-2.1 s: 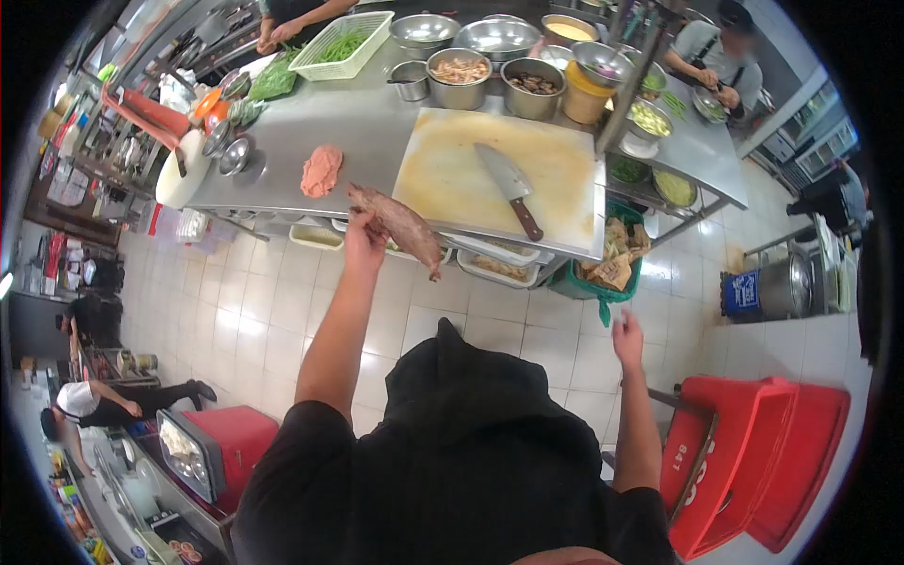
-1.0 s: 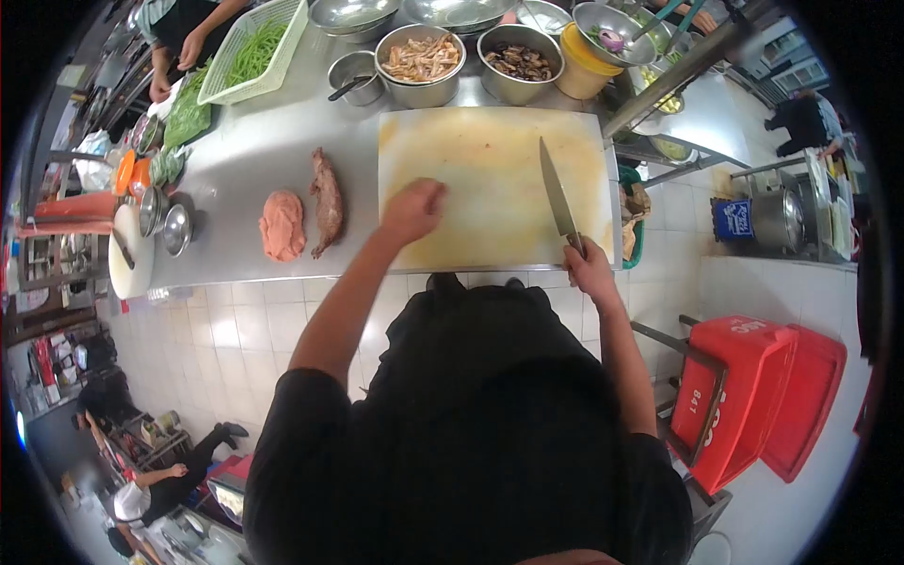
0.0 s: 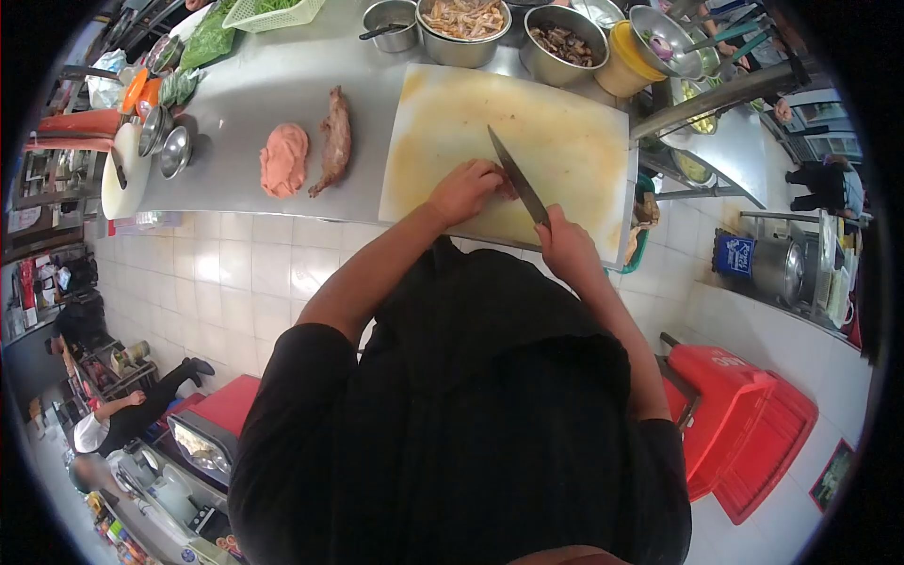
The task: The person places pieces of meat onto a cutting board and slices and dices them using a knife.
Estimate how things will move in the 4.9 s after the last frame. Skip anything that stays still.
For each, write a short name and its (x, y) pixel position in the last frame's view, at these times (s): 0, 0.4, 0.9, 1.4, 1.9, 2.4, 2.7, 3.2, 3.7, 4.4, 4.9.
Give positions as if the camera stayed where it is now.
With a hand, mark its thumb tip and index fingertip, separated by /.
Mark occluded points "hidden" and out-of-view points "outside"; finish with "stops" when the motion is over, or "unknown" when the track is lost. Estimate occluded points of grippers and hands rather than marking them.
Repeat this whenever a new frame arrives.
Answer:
large kitchen knife: (524, 186) (517, 181) (511, 175) (510, 177) (503, 174) (503, 177) (501, 175) (506, 171) (543, 190) (542, 193) (539, 183)
right hand: (541, 225)/(553, 219) (537, 223)/(550, 218) (528, 217)/(541, 212) (530, 221)/(543, 215) (517, 212)/(529, 206) (520, 221)/(533, 212) (518, 217)/(531, 207) (517, 204)/(530, 199) (548, 231)/(562, 229) (551, 238)/(565, 235) (548, 225)/(562, 221)

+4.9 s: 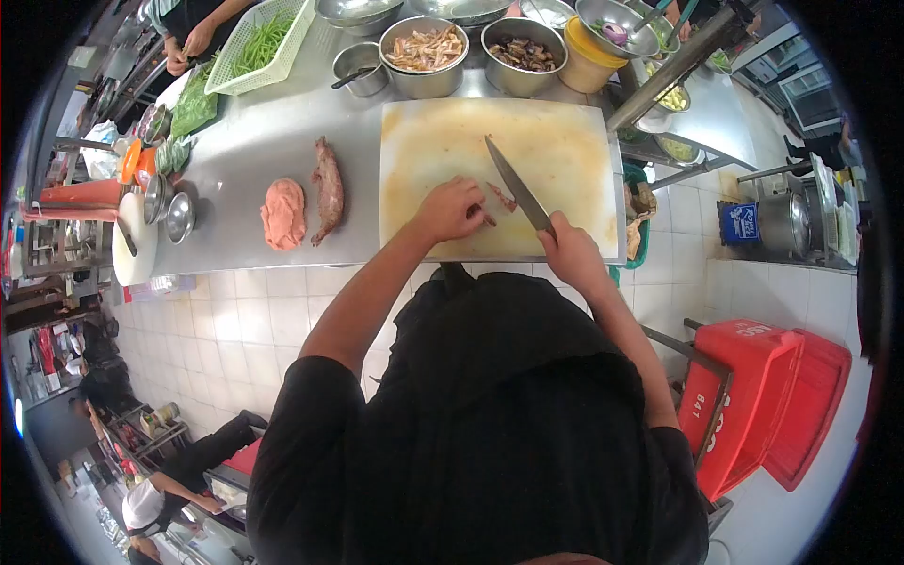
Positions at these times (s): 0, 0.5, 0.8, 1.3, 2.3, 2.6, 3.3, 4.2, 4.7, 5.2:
large kitchen knife: (524, 195) (512, 194) (510, 191) (507, 190) (497, 189) (487, 196) stops
left hand: (475, 212)/(477, 205) (494, 201)/(495, 196) (495, 200)/(495, 197) (496, 199)/(495, 195) (478, 214)/(477, 209) (479, 212)/(480, 207) (464, 220)/(469, 214) (474, 213)/(480, 203) stops
right hand: (542, 234)/(554, 227) (528, 228)/(540, 220) (528, 228)/(540, 222) (524, 225)/(535, 219) (517, 225)/(529, 217) (508, 231)/(520, 222) (510, 230)/(520, 220) (513, 236)/(525, 225) stops

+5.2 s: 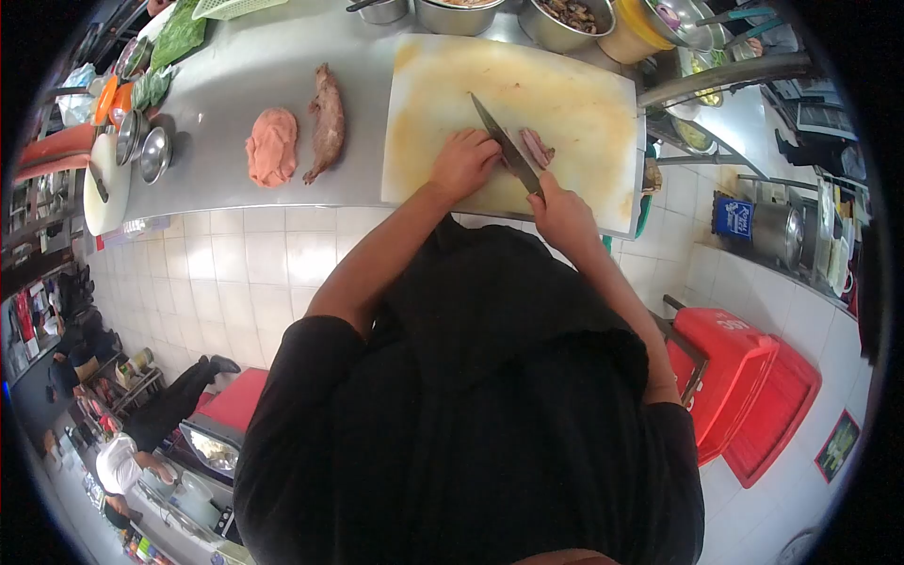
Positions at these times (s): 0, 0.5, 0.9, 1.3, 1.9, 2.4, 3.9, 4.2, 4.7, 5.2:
large kitchen knife: (513, 155) (519, 144) (513, 160) (495, 165) (488, 176) (464, 183) (588, 190) (582, 195) (593, 212) (591, 159)
small piece of cooked meat: (507, 162) (509, 161) (526, 150) (526, 150) (526, 150) (526, 150) (527, 151) (532, 148) (549, 148) (551, 150)
left hand: (495, 160)/(496, 153) (497, 157)/(499, 151) (460, 151)/(461, 139) (462, 173)/(464, 167) (440, 195)/(444, 184) (443, 188)/(445, 179) (501, 172)/(505, 168) (509, 168)/(515, 166) (534, 159)/(543, 156) (554, 169)/(554, 150)
right hand: (534, 196)/(547, 189) (528, 179)/(542, 169) (524, 198)/(538, 192) (511, 204)/(525, 194) (507, 214)/(519, 205) (490, 220)/(503, 208) (582, 231)/(594, 236) (577, 235)/(589, 239) (583, 251)/(593, 258) (592, 202)/(602, 199)

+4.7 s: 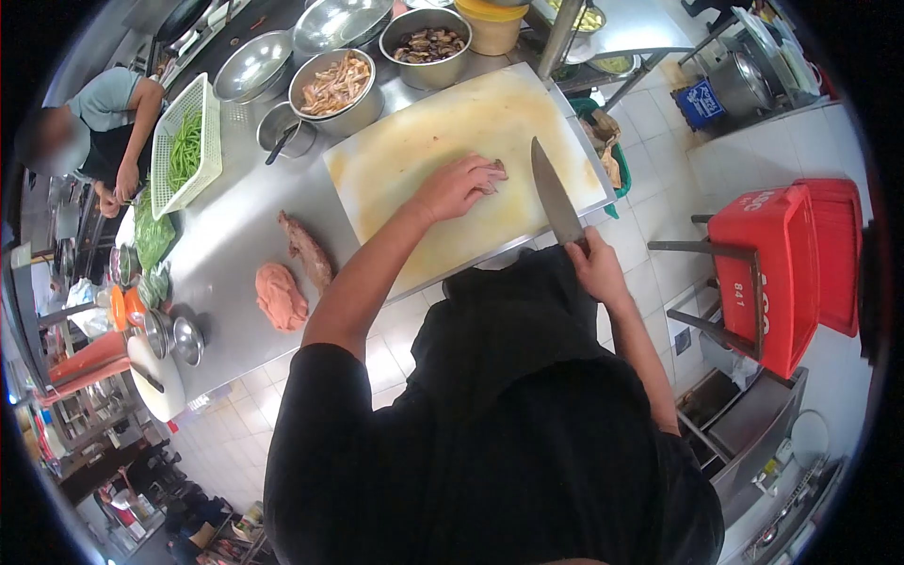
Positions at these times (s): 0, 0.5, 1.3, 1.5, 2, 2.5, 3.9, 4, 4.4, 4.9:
large kitchen knife: (558, 205) (528, 160) (506, 168) (501, 166) (494, 162) (495, 159) (507, 174) (505, 173) (494, 158) (501, 177)
left hand: (483, 193)/(488, 186) (505, 190)/(495, 174) (499, 187)/(493, 175) (498, 188)/(492, 177) (496, 186)/(491, 178) stops
right hand: (570, 244)/(583, 244) (552, 197)/(559, 188) (536, 193)/(544, 183) (534, 189)/(542, 180) (531, 186)/(540, 177) (529, 184)/(539, 176) (542, 200)/(550, 190) (538, 198)/(548, 188) (525, 187)/(536, 180) (536, 205)/(545, 196)

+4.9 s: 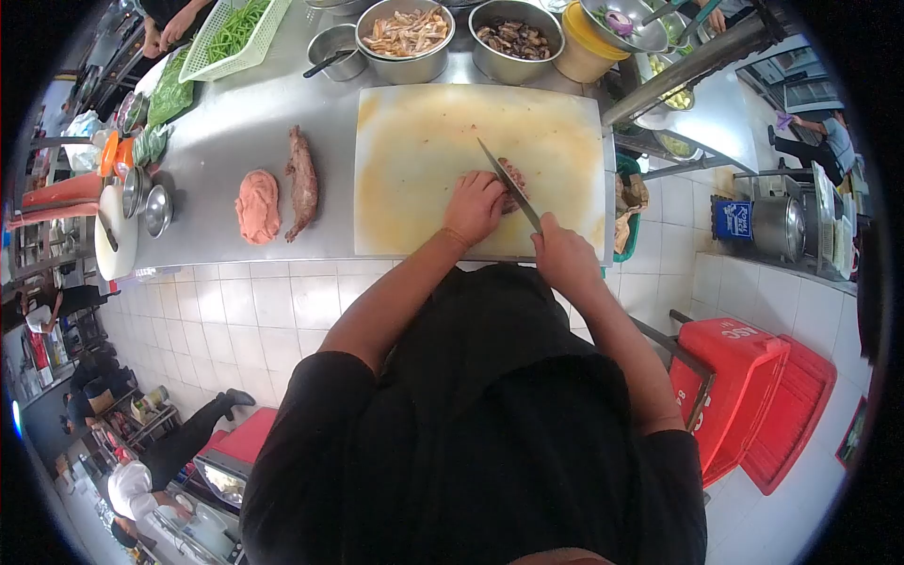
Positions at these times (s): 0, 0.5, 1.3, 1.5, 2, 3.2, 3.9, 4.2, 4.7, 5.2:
large kitchen knife: (517, 195) (516, 177) (504, 173) (512, 190) (506, 194) (495, 182) (489, 183) (489, 200) (488, 188) (482, 183)
small piece of cooked meat: (511, 186) (508, 196) (510, 190) (508, 190) (510, 184) (506, 183) (502, 184) (503, 186) (499, 186) (542, 166)
left hand: (501, 198)/(502, 189) (500, 196)/(499, 187) (497, 196)/(498, 190) (492, 196)/(494, 191) (490, 197)/(491, 193) (483, 197)/(484, 192) (477, 198)/(477, 193) (475, 200)/(476, 195) (467, 201)/(470, 197) (434, 204)/(434, 198)
right hand: (535, 237)/(548, 233) (530, 219)/(543, 216) (520, 211)/(533, 206) (528, 232)/(542, 227) (524, 234)/(537, 229) (510, 216)/(524, 210) (506, 218)/(520, 213) (510, 239)/(522, 231) (505, 230)/(519, 224) (495, 227)/(511, 225)

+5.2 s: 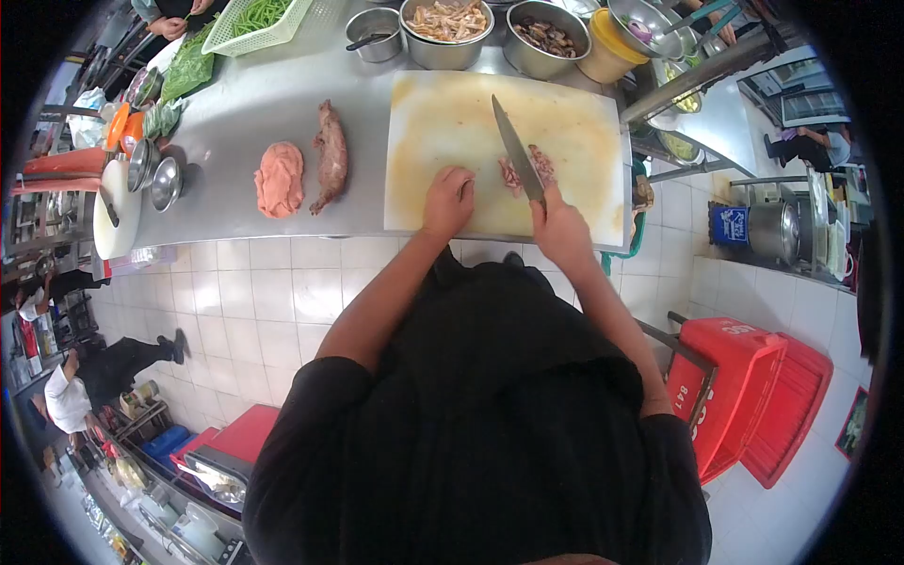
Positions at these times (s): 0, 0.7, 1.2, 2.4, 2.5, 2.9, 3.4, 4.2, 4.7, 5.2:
large kitchen knife: (521, 161) (515, 157) (529, 164) (549, 155) (549, 155) (548, 155) (548, 154) (548, 156) (552, 160) (555, 167)
long piece of cooked meat: (332, 157) (332, 157) (331, 146) (343, 134) (371, 128) (448, 139) (442, 152) (442, 152) (447, 148) (474, 137)
crumpled pink cloth: (280, 179) (280, 179) (280, 179) (280, 179) (280, 179) (280, 179) (281, 165) (345, 193) stops
left hand: (469, 182)/(470, 176) (460, 184)/(461, 175) (347, 174)/(338, 154) (358, 160)/(337, 134) (384, 157)/(363, 125) (444, 170)/(430, 127) (302, 152)/(284, 135) (367, 212)/(367, 188) (435, 208)/(438, 189) (493, 168)/(499, 146)
right hand: (533, 203)/(546, 203) (521, 193)/(534, 193) (543, 197)/(554, 195) (549, 193)/(561, 194) (548, 193)/(560, 194) (548, 192)/(559, 189) (550, 190)/(560, 188) (548, 191)/(560, 188) (553, 195)/(565, 195) (561, 210)/(571, 205)

